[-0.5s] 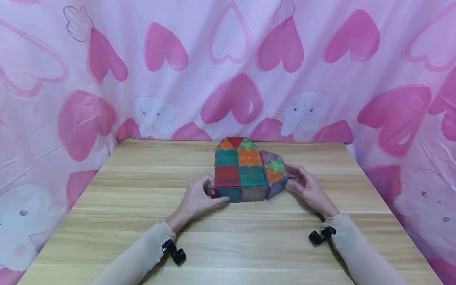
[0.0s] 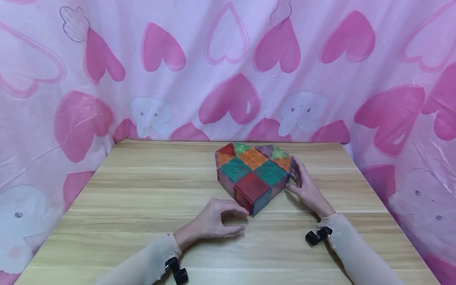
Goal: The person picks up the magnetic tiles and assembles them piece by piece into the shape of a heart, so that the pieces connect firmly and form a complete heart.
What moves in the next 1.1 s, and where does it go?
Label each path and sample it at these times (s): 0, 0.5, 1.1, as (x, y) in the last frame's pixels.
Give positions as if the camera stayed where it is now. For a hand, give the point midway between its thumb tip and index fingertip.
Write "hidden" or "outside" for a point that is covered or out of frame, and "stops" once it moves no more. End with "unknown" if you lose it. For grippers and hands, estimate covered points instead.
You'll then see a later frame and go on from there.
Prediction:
multicolored magnetic tile heart: (253, 175) (247, 175) (235, 172)
left hand: (244, 220) (206, 169) (204, 167)
right hand: (291, 171) (282, 171) (268, 166)

